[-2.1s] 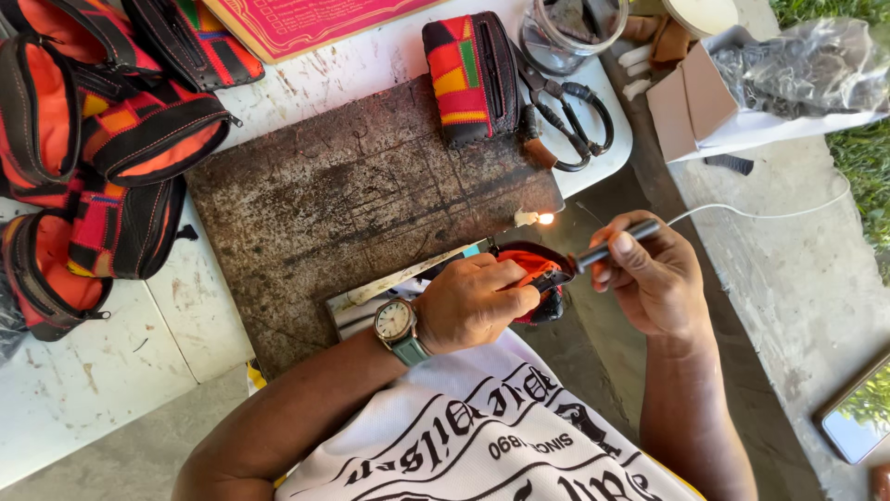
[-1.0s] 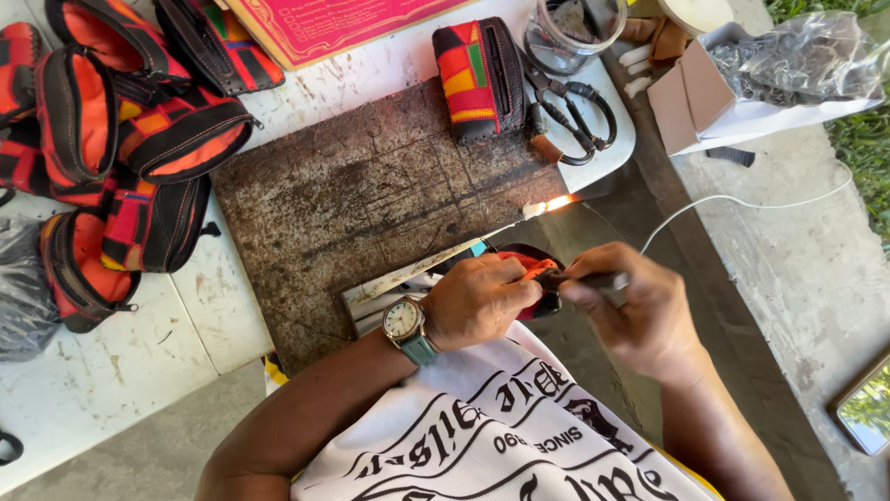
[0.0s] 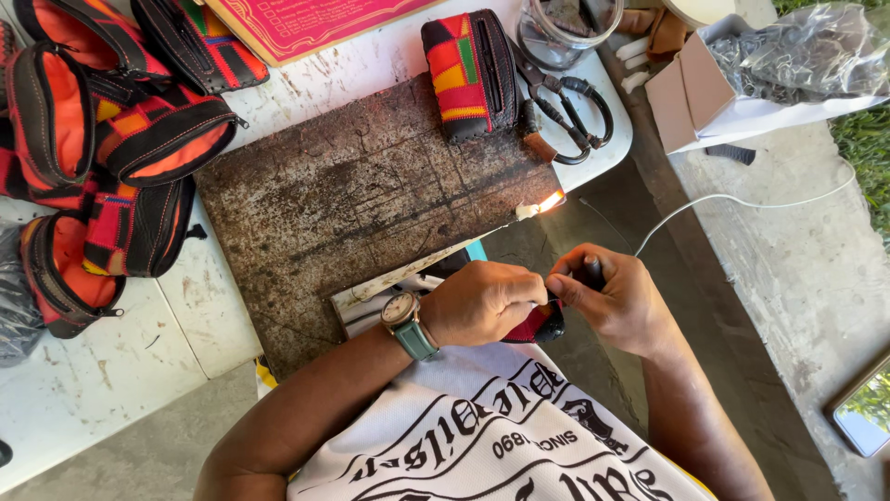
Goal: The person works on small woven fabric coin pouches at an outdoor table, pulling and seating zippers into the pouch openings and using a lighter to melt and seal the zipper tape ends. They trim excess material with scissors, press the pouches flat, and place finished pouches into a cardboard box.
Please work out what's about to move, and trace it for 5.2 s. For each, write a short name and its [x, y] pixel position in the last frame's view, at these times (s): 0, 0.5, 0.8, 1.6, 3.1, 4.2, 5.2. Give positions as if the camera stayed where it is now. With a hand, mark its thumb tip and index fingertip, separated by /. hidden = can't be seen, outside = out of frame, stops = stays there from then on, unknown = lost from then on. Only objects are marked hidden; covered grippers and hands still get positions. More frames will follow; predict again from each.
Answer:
red patterned coin pouch with black zipper: [533, 317] [536, 265] [541, 296] [541, 331] [526, 317] [538, 275] [528, 306]
slim dark metal thread snips: [591, 271] [631, 262] [623, 264] [602, 283] [588, 282] [599, 269] [600, 267]
left hand: [533, 302]/[538, 301] [535, 237]/[529, 239] [534, 273]/[536, 270] [534, 322]/[544, 324] [524, 327]/[526, 326] [534, 253]/[537, 246] [529, 300]/[556, 289]
right hand: [551, 282]/[555, 284] [661, 226]/[625, 252] [592, 266]/[585, 260] [565, 294]/[569, 296] [553, 292]/[552, 294] [609, 232]/[587, 246] [558, 275]/[554, 277]

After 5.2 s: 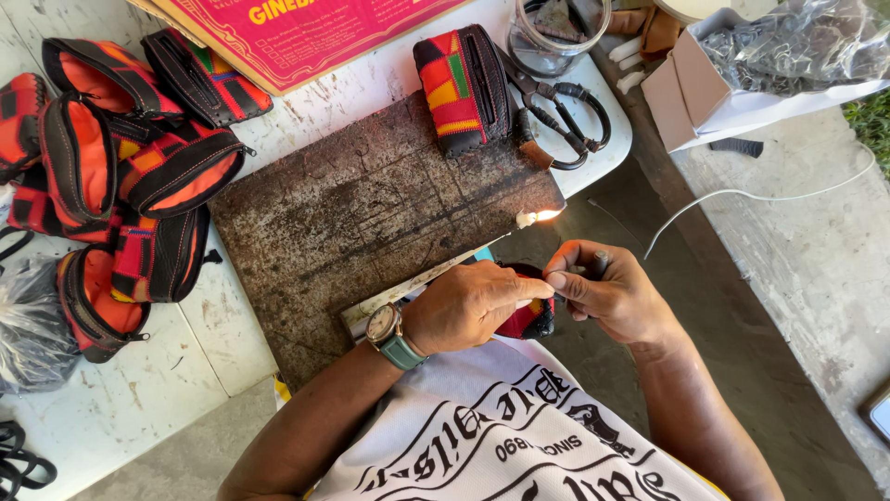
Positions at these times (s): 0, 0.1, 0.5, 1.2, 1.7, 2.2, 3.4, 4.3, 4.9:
red patterned coin pouch with black zipper: [526, 309] [529, 304] [527, 311] [538, 289] [542, 278] [538, 292] [544, 302] [531, 267] [527, 297]
slim dark metal thread snips: [597, 267] [605, 276] [606, 306] [598, 283] [598, 272] [617, 285] hidden [614, 266] [603, 284]
left hand: [525, 304]/[550, 292] [525, 303]/[549, 285] [516, 309]/[542, 285] [526, 272]/[535, 234] [531, 249]/[531, 249] [531, 294]/[522, 293] [540, 314]/[534, 313] [523, 294]/[528, 289] [509, 316]/[525, 314]
right hand: [555, 278]/[552, 279] [570, 294]/[558, 269] [552, 310]/[571, 300] [556, 285]/[554, 279] [567, 272]/[564, 267] [565, 298]/[565, 266] [559, 273]/[543, 270] [571, 276]/[568, 240] [560, 290]/[559, 288]

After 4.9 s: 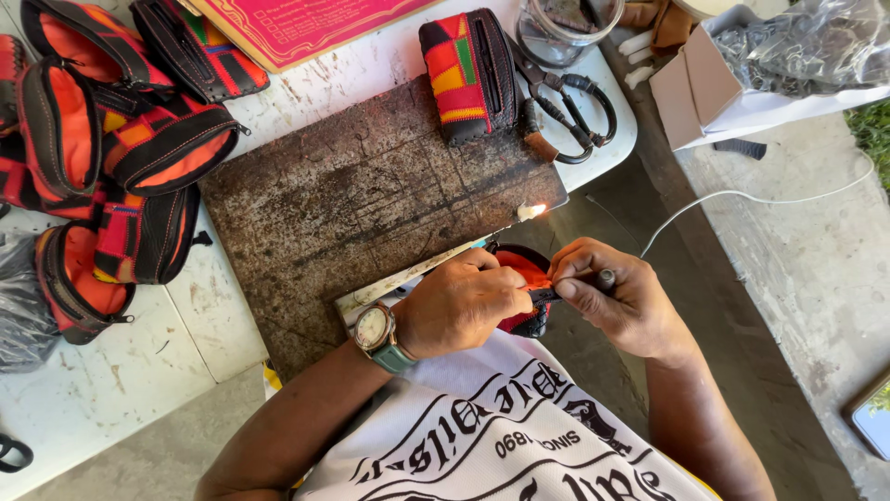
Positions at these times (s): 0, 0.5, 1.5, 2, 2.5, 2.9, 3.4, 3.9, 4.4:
red patterned coin pouch with black zipper: [527, 289] [517, 292] [447, 282] [431, 302] [446, 299] [517, 317] [549, 280] [551, 268] [554, 263]
slim dark metal thread snips: [602, 280] [585, 281] [533, 286] [513, 299] [520, 299] [584, 313] [629, 281] [622, 260] [618, 253]
left hand: [508, 308]/[525, 307] [504, 308]/[515, 308] [441, 305]/[452, 289] [426, 297]/[429, 295] [448, 295]/[447, 281] [523, 299]/[529, 310] [538, 279]/[534, 255] [536, 249]/[543, 246] [537, 243]/[542, 237]
right hand: [559, 284]/[558, 282] [546, 288]/[549, 287] [485, 293]/[485, 271] [466, 303]/[476, 288] [473, 299]/[483, 286] [541, 318]/[549, 296] [595, 268]/[590, 266] [596, 239]/[586, 260] [595, 236]/[584, 253]

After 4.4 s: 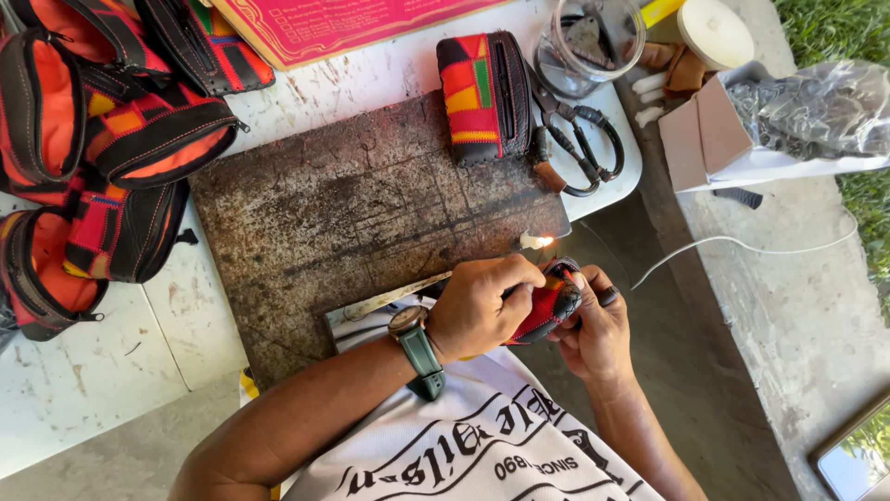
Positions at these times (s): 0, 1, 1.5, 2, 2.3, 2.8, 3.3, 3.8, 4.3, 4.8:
red patterned coin pouch with black zipper: [545, 303] [551, 292] [550, 293] [551, 291] [550, 294] [551, 292] [516, 285] [447, 308] [374, 338] [322, 306]
slim dark metal thread snips: [606, 296] [609, 285] [609, 287] [610, 285] [609, 286] [610, 286] [621, 292] [568, 332] [496, 330] [626, 340]
left hand: [532, 285]/[538, 280] [531, 291]/[535, 284] [531, 289]/[535, 284] [530, 291]/[535, 284] [530, 293]/[532, 286] [530, 294]/[534, 287] [513, 341]/[520, 321] [469, 374]/[472, 367] [424, 399]/[426, 397] [353, 366]/[351, 377]
right hand: [585, 277]/[573, 293] [584, 265]/[573, 279] [585, 266]/[575, 281] [585, 265]/[574, 279] [584, 265]/[573, 279] [585, 265]/[574, 279] [635, 294]/[633, 269] [551, 338]/[596, 321] [453, 342]/[492, 317] [616, 347]/[667, 324]

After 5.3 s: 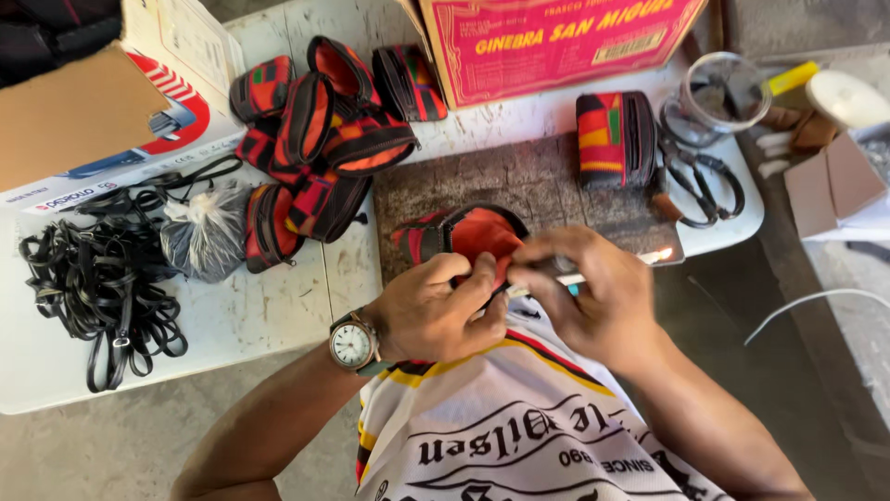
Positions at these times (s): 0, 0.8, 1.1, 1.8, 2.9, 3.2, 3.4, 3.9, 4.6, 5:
red patterned coin pouch with black zipper: [473, 244] [531, 240] [529, 245] [520, 258] [648, 321] [659, 303] [663, 299] stops
slim dark metal thread snips: [563, 263] [599, 241] [592, 241] [573, 282] [691, 326] [702, 307] [707, 301] stops
left hand: [489, 301]/[495, 299] [530, 291]/[558, 277] [535, 292]/[549, 285] [514, 299]/[543, 280] [637, 298]/[639, 298] [647, 284]/[650, 285] [650, 281]/[653, 278] [651, 274]/[649, 271] stops
right hand: [533, 279]/[560, 243] [580, 247]/[573, 210] [575, 248]/[564, 214] [560, 253]/[544, 225] [656, 316]/[668, 322] [664, 299]/[679, 301] [668, 295]/[683, 294] stops

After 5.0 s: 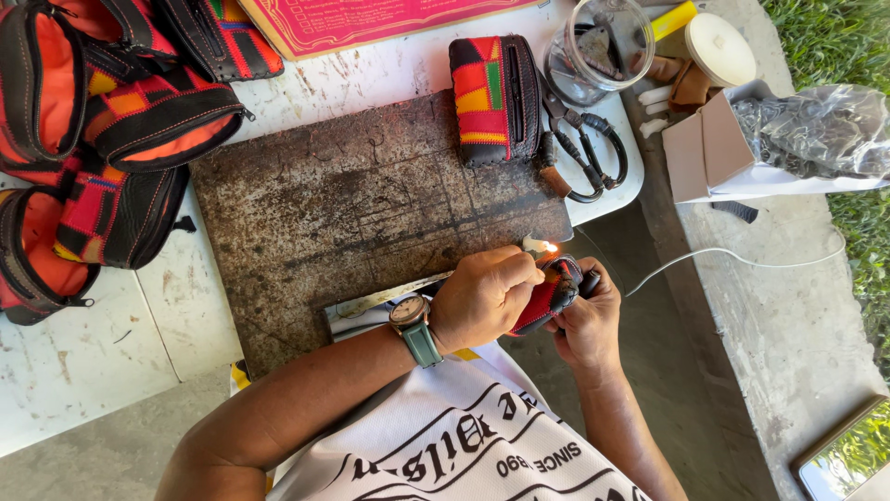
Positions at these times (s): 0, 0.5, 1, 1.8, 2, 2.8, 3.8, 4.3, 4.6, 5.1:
red patterned coin pouch with black zipper: [547, 294] [547, 295] [547, 296] [546, 296] [516, 306] [391, 334] [370, 364] [384, 319] [384, 296] [376, 267]
slim dark metal thread snips: [587, 284] [589, 282] [589, 285] [587, 283] [606, 312] [522, 339] [460, 300] [444, 237] [448, 254] [453, 277]
left hand: [535, 276]/[532, 277] [533, 278]/[531, 277] [534, 281]/[531, 280] [532, 278]/[530, 280] [504, 356]/[509, 343] [419, 379]/[418, 391] [346, 396]/[342, 418] [357, 294]/[382, 272] [349, 295]/[362, 262] [294, 234]/[325, 243]
right hand: [550, 283]/[565, 280] [551, 283]/[567, 279] [550, 284]/[566, 281] [548, 286]/[563, 278] [594, 309]/[596, 285] [470, 352]/[502, 343] [444, 348]/[426, 288] [422, 244]/[423, 254] [433, 196]/[396, 201] [401, 295]/[407, 279]

